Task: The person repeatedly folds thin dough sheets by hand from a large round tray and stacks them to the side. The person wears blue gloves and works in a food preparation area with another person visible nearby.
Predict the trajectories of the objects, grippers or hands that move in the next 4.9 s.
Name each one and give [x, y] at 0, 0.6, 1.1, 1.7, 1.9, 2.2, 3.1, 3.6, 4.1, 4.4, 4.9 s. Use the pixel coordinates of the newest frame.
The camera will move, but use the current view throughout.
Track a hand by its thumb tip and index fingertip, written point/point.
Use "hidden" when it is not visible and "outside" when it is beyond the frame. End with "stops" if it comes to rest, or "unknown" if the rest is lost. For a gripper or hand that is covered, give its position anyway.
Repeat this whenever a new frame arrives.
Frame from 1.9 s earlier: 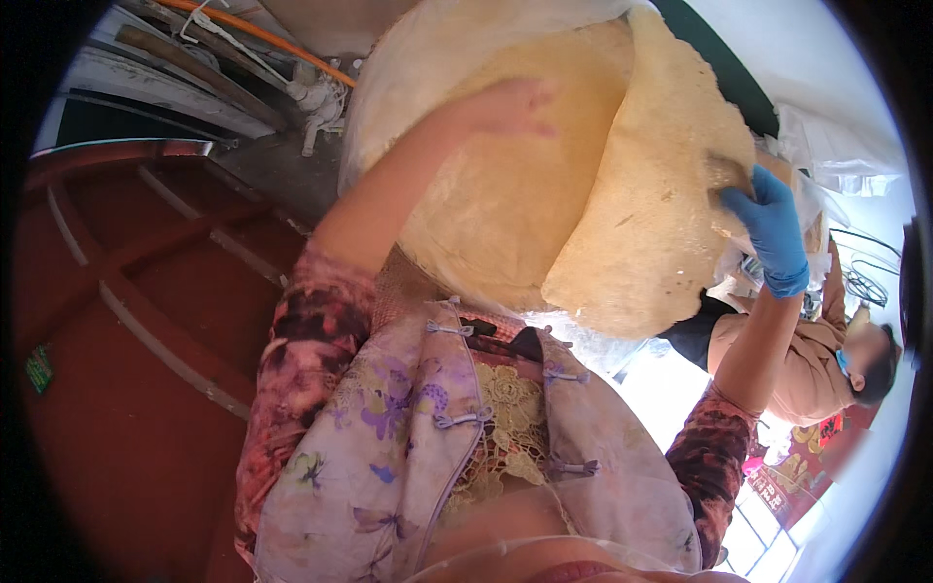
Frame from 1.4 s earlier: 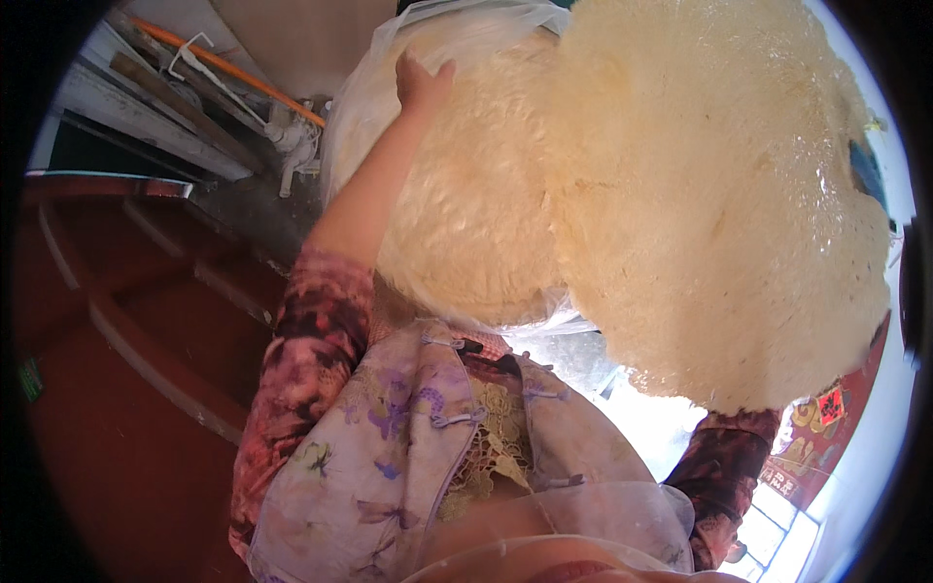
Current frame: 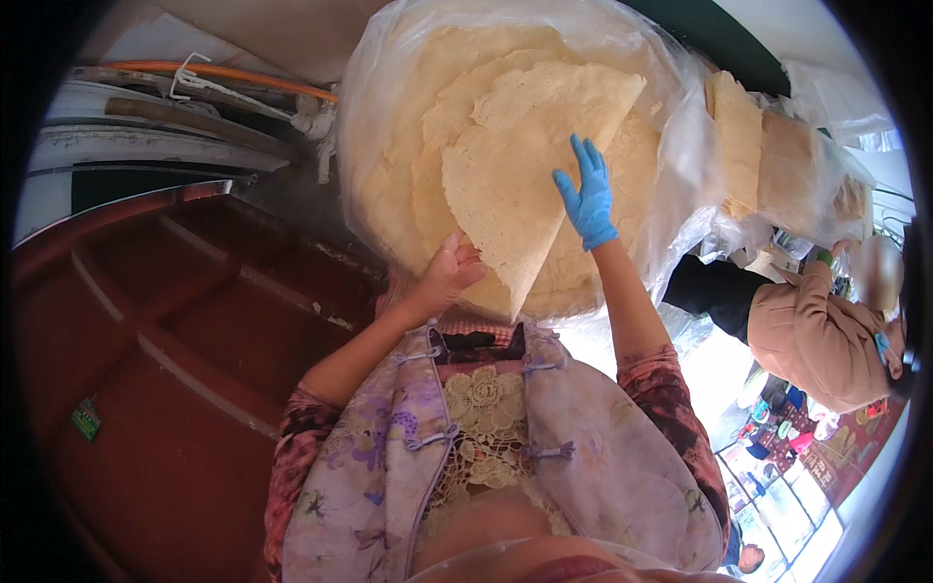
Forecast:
thin yellow dough sheet: [528, 175] [521, 178] [532, 144] [535, 136] [535, 140] [534, 147] [550, 148] [536, 139] [761, 134] [738, 146] [737, 144]
thin yellow dough sheet: [484, 197] [484, 197] [484, 197] [484, 197] [484, 197] [484, 197] [484, 197] [484, 197] [484, 197] [484, 197] [516, 168]
left hand: [482, 264]/[469, 226] [474, 272]/[446, 242] [491, 265]/[494, 233] [509, 215]/[505, 168] [496, 206]/[508, 172] [477, 189]/[491, 178] [530, 155]/[514, 121] [535, 193]/[528, 173] [670, 174]/[664, 155] [444, 196]/[428, 183] [428, 183]/[397, 165]
right hand: [550, 170]/[576, 135] [529, 268]/[513, 236] [555, 198]/[545, 194] [556, 206]/[556, 155] [567, 212]/[552, 153] [566, 216]/[551, 172] [579, 191]/[559, 187] [580, 234]/[566, 233] [751, 187]/[745, 178] [736, 205]/[728, 202] [482, 167]/[488, 123]

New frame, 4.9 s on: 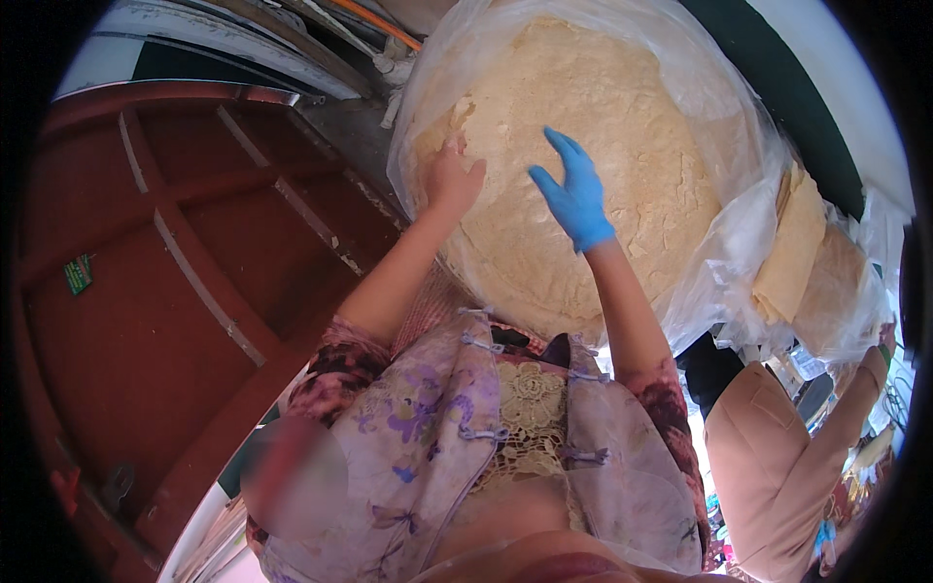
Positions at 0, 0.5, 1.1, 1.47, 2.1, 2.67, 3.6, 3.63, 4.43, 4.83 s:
thin yellow dough sheet: [569, 182] [565, 179] [697, 209] [821, 299] [732, 239] [627, 209] [579, 179] [576, 178] [610, 177] [617, 179]
left hand: [482, 164]/[459, 137] [526, 153]/[514, 130] [530, 176]/[535, 120] [527, 157]/[535, 122] [612, 153]/[614, 103] [531, 210]/[541, 199] [460, 280]/[461, 264] [458, 282]/[462, 265] [557, 219]/[571, 181] [548, 208]/[553, 168]
right hand: [538, 168]/[560, 129] [560, 127]/[566, 118] [793, 250]/[793, 240] [893, 380]/[902, 332] [799, 361]/[800, 342] [685, 281]/[689, 268] [594, 217]/[622, 180] [574, 230]/[600, 185] [554, 246]/[569, 236] [574, 251]/[597, 202]

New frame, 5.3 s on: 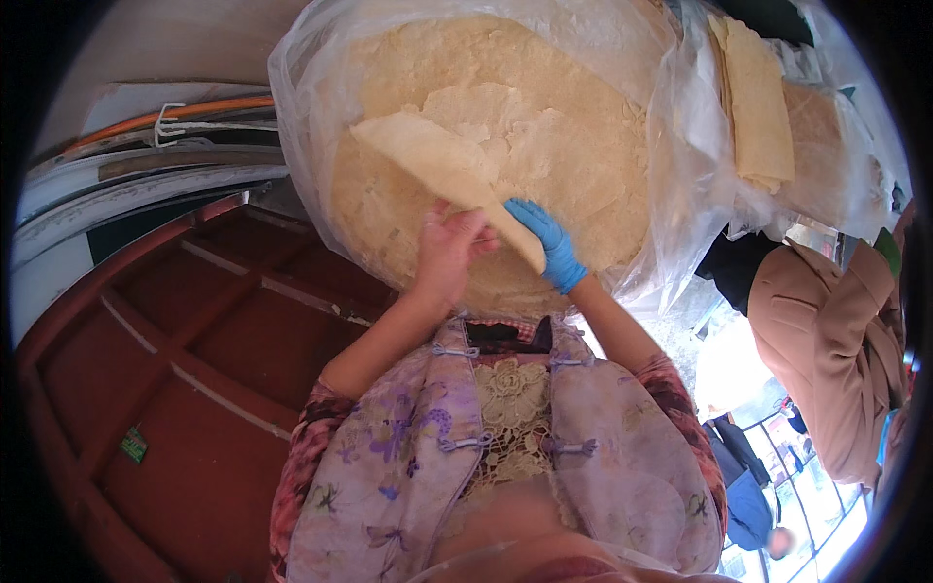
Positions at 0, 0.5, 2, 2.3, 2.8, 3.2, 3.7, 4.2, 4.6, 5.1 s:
thin yellow dough sheet: [488, 168] [556, 133] [765, 107] stops
thin yellow dough sheet: [470, 176] [470, 176] [470, 176] [452, 172] [442, 202] [438, 188] [459, 164] [516, 140] [542, 134] [539, 137]
left hand: [477, 215]/[457, 195] [543, 160]/[539, 122] [401, 189]/[392, 178] [397, 189]/[378, 181] [430, 173]/[427, 165] [451, 174]/[454, 177] [394, 174]/[389, 176] [471, 146]/[440, 117] [512, 143]/[490, 95] [537, 126]/[526, 88]
right hand: [518, 241]/[512, 208] [573, 195]/[561, 190] [768, 174]/[756, 162] [764, 193]/[763, 195] [401, 168]/[424, 102] [446, 124]/[463, 104] [500, 123]/[502, 120] [622, 116]/[622, 106] [662, 120]/[660, 102] [601, 83]/[610, 82]

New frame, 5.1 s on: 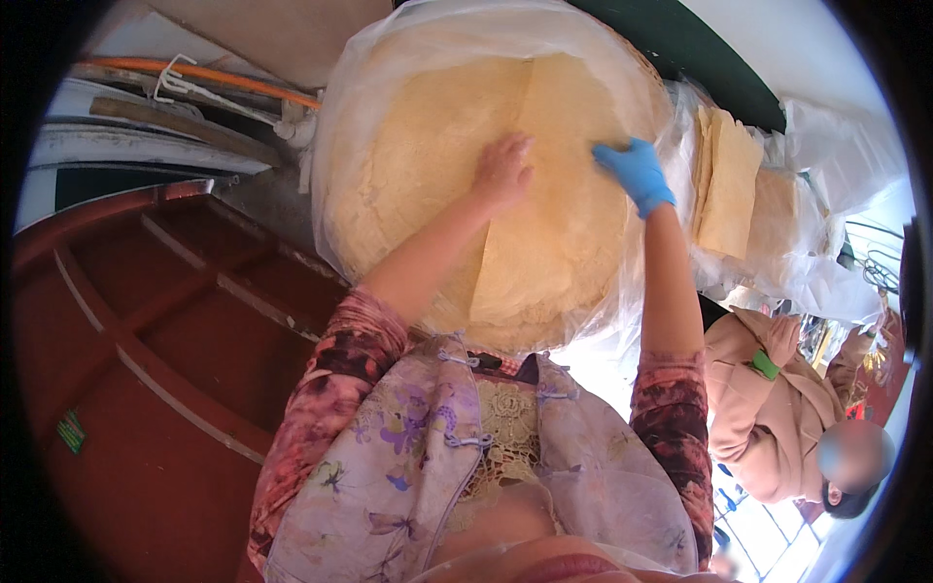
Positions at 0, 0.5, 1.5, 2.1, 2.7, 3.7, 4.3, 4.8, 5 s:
thin yellow dough sheet: [539, 189] [650, 202] hidden [555, 234] [524, 210] [533, 189] [543, 196] [522, 206] [487, 221]
left hand: [530, 178]/[527, 141] [504, 180]/[505, 141] [485, 144]/[466, 120] [511, 245]/[526, 220] [484, 349]/[484, 313] [493, 351]/[502, 337] [492, 241]/[497, 207] [470, 238]/[460, 248] [447, 259]/[442, 270]
right hand: [600, 152]/[606, 152] [772, 256]/[770, 245] unknown

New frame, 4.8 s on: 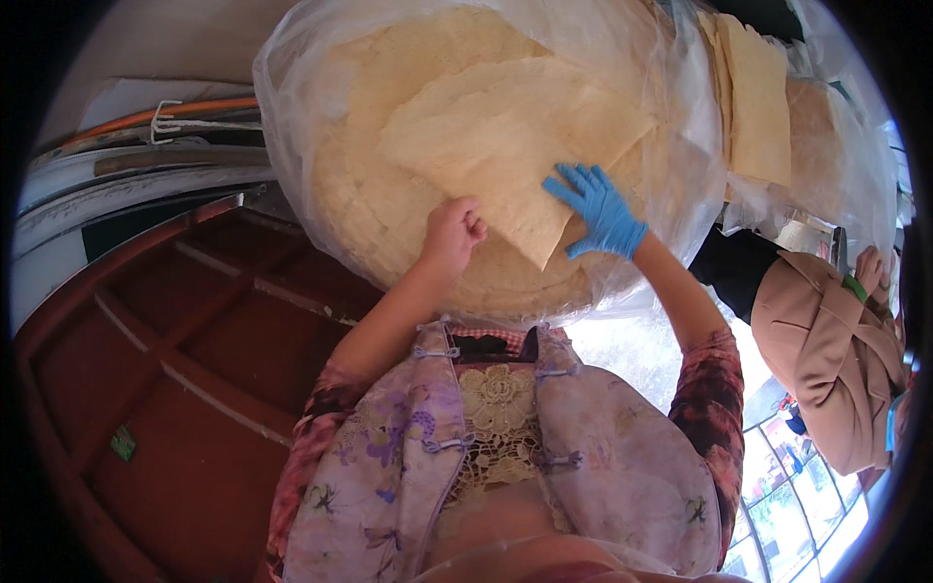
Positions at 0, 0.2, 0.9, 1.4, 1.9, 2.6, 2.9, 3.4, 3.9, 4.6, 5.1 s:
thin yellow dough sheet: [513, 153] [469, 175] [519, 128] [533, 138] [774, 96] [758, 100] stops
thin yellow dough sheet: [406, 194] [406, 194] [406, 194] [406, 194] [406, 194] [441, 158] [414, 211] [592, 261] [708, 111] [509, 189] [460, 150]
left hand: [473, 198]/[464, 210] [446, 223]/[444, 236] [504, 151]/[482, 121] [524, 199]/[519, 178] [604, 194]/[604, 157] [415, 164]/[401, 155] [553, 203]/[543, 178] outside [483, 150]/[489, 143] [406, 205]/[383, 191] [464, 253]/[452, 211]
right hand: [567, 237]/[549, 179] [520, 245]/[510, 206] [558, 174]/[544, 169] [576, 234]/[572, 215] [777, 161]/[775, 155] [487, 165]/[506, 112] [500, 131]/[516, 86] [804, 184]/[795, 140] unknown

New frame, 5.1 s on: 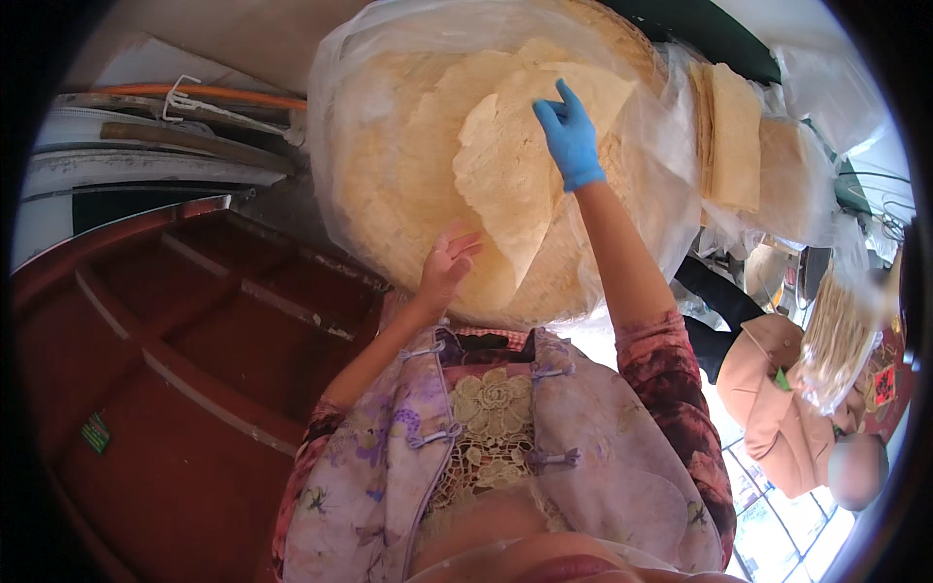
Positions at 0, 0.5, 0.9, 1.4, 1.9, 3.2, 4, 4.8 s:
thin yellow dough sheet: [510, 160] [498, 157] [504, 150] [507, 133] [521, 126] [540, 138] [586, 143] [741, 145]
left hand: [473, 261]/[458, 223] [467, 286]/[429, 252] [467, 287]/[435, 252] [492, 269]/[489, 236] [502, 198]/[499, 156] [525, 179]/[529, 150] [552, 204]/[548, 175] [572, 265]/[569, 235]
right hand: [537, 110]/[559, 90] [541, 140]/[561, 106] [507, 260]/[485, 228] [525, 213]/[519, 199] [542, 206]/[549, 199] [554, 204]/[547, 198] [605, 229]/[594, 212] [743, 207]/[744, 211]

